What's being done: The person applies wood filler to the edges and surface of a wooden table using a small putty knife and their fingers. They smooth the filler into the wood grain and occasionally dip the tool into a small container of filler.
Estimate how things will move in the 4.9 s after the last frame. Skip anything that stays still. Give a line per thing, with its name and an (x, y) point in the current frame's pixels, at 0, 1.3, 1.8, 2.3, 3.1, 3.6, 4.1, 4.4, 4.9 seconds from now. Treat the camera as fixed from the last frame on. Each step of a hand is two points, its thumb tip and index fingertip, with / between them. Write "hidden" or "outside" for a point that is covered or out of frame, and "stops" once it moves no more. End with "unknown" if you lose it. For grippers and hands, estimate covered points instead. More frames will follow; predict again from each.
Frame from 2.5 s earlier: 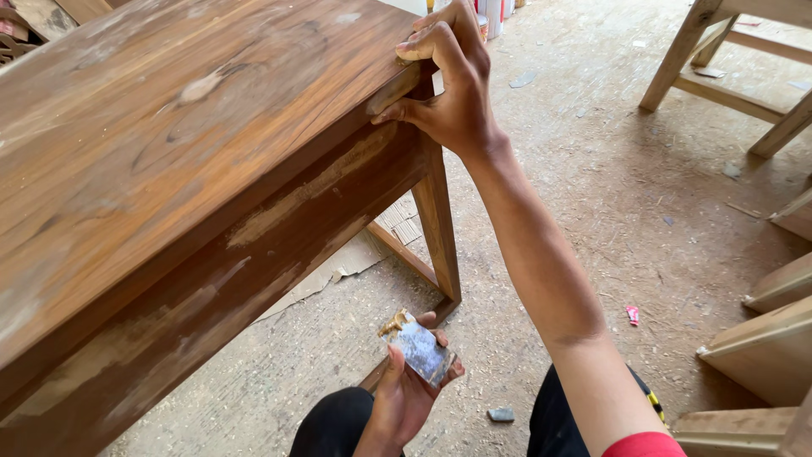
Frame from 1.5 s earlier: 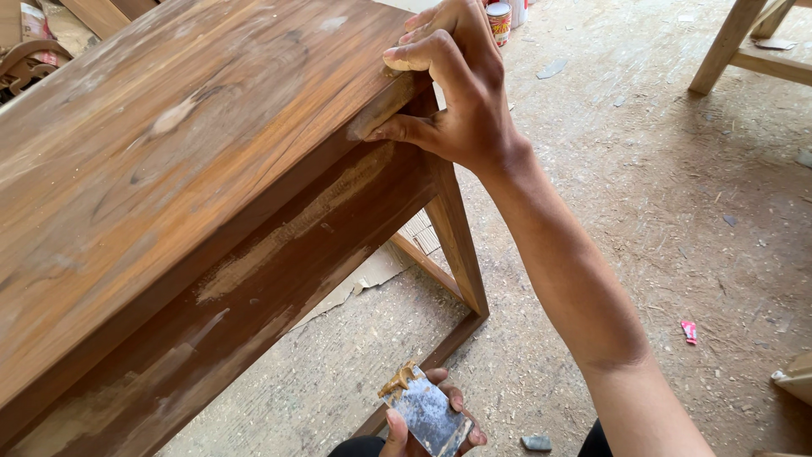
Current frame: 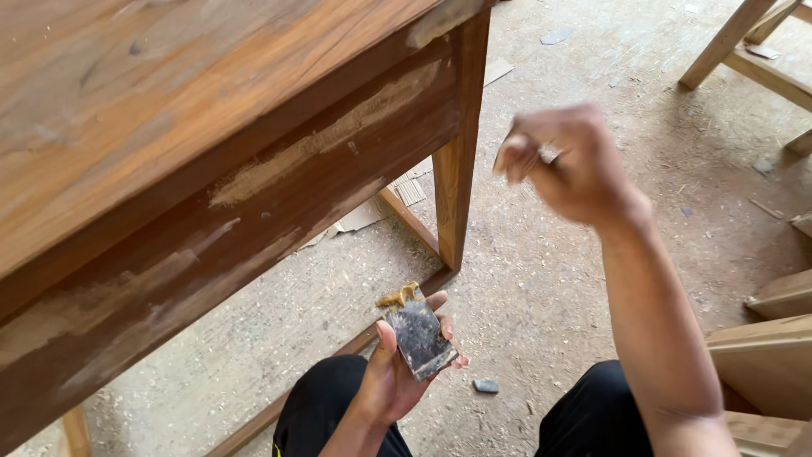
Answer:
right hand: (503, 142)/(504, 163) (456, 313)/(436, 305) (458, 120)/(479, 56) (424, 120)/(451, 52) (427, 102)/(454, 32) (483, 37)/outside (434, 48)/outside (421, 46)/outside (466, 33)/outside

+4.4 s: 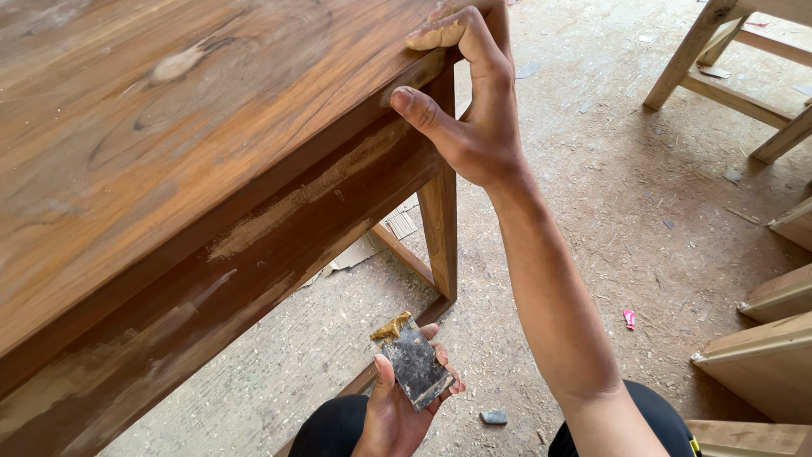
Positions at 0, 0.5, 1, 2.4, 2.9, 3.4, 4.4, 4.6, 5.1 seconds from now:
left hand: (375, 353)/(432, 330) (371, 356)/(428, 333) (363, 356)/(420, 333) (363, 351)/(420, 330) stops
right hand: (391, 104)/(418, 61) (427, 93)/(419, 54) (395, 129)/(423, 47) (398, 110)/(423, 45) (394, 129)/(427, 44) (385, 110)/(425, 38) (584, 94)/(554, 135) (536, 98)/(544, 103) (389, 162)/(393, 102)

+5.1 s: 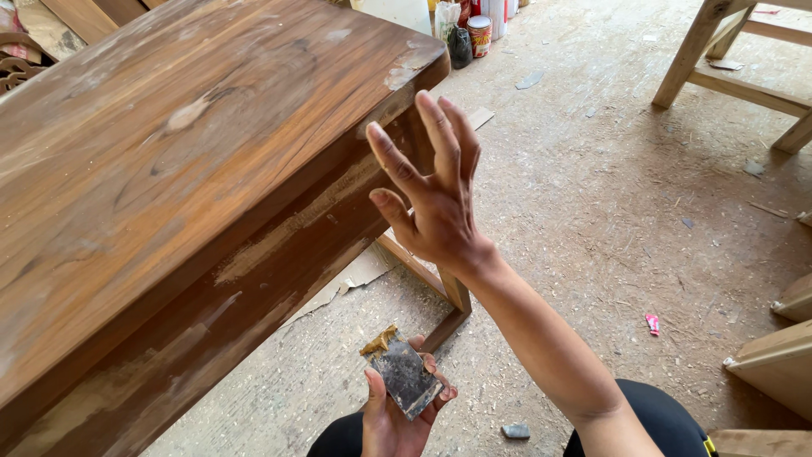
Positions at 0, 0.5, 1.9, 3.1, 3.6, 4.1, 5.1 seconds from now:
right hand: (372, 186)/(370, 134) (395, 163)/(394, 107) (382, 183)/(373, 133) (370, 151)/(371, 91) (367, 139)/(371, 90) (363, 141)/(370, 91) (401, 112)/(409, 71)

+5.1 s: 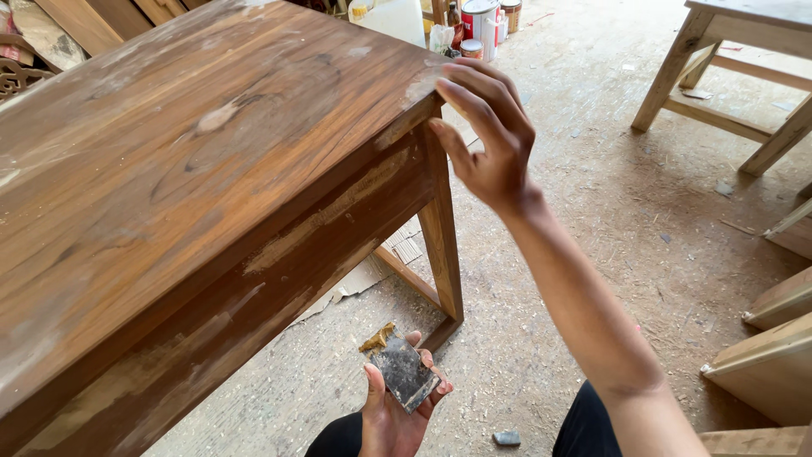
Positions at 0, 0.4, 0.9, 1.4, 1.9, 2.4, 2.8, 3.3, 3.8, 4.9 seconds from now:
small flat metal putty scraper: (400, 368) (398, 368) (399, 365) (400, 364) (400, 364) (412, 352) (422, 327) (426, 327) (399, 370) outside
left hand: (363, 362)/(414, 339) (362, 363)/(413, 337) (360, 360)/(413, 333) (362, 359)/(414, 333) (364, 357)/(415, 332) (376, 350)/(429, 321) (399, 326)/(421, 303) (437, 341)/(430, 312) (378, 389)/(387, 358) outside
right hand: (421, 120)/(432, 83) (406, 172)/(398, 125) (407, 167)/(400, 118) (434, 139)/(438, 87) (451, 131)/(459, 76) (483, 113)/(488, 76) (481, 276)/(475, 276) (457, 340)/(447, 298) (432, 375)/(418, 337) outside

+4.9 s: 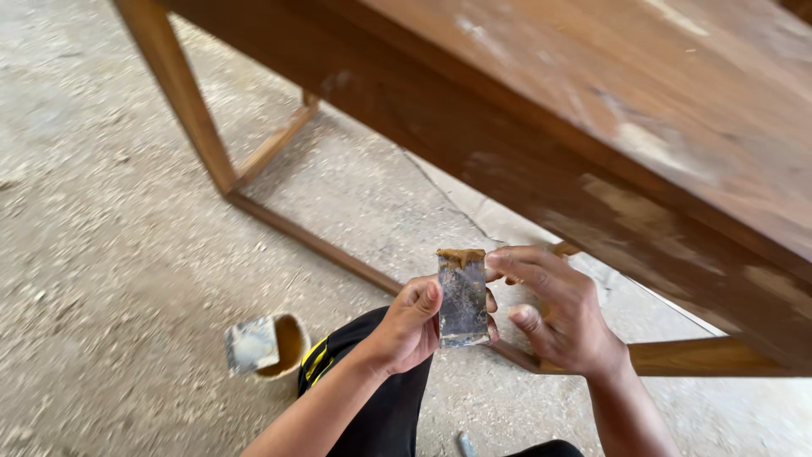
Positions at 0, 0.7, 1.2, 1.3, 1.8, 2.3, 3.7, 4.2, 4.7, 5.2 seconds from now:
small flat metal putty scraper: (462, 298) (539, 290) (536, 290) (526, 293) (499, 302) (493, 300) (497, 297) (497, 295) (497, 293) (491, 293)
left hand: (431, 283)/(486, 282) (520, 266)/(552, 289) (523, 266)/(558, 285) (518, 270)/(548, 289) (489, 283)/(515, 299) (484, 282)/(511, 296) (489, 279)/(514, 293) (489, 278)/(514, 291) (489, 276)/(513, 289) (482, 275)/(507, 289)
right hand: (505, 311)/(491, 254) (550, 316)/(558, 258) (647, 281)/(659, 248) (678, 242)/(701, 212) (655, 211)/(676, 181) (663, 204)/(684, 172) (657, 174)/(698, 152) (666, 179)/(713, 153) (669, 172)/(709, 155) (696, 197)/(709, 182)

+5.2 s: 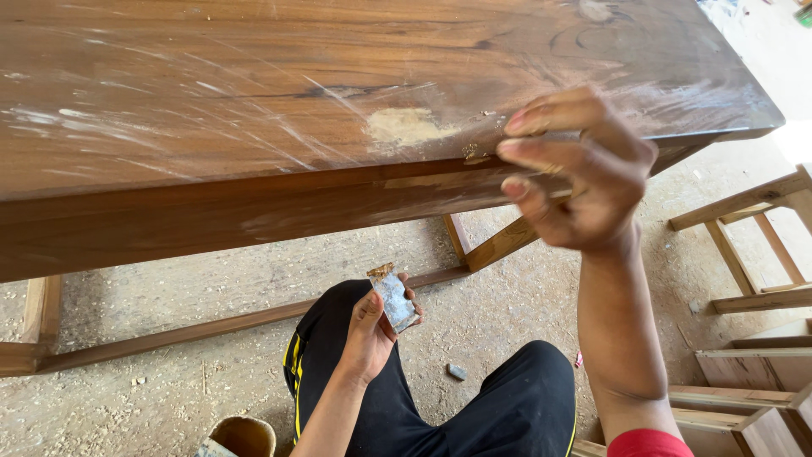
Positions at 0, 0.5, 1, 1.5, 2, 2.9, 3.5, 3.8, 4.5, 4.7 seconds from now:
right hand: (506, 172)/(508, 145) (473, 199)/(476, 147) (482, 201)/(486, 145) (482, 225)/(589, 157) (477, 233)/(539, 209) (467, 220)/(494, 213) (477, 210)/(555, 183) (479, 218)/(551, 146) (486, 225)/(533, 150) (496, 218)/(546, 146)

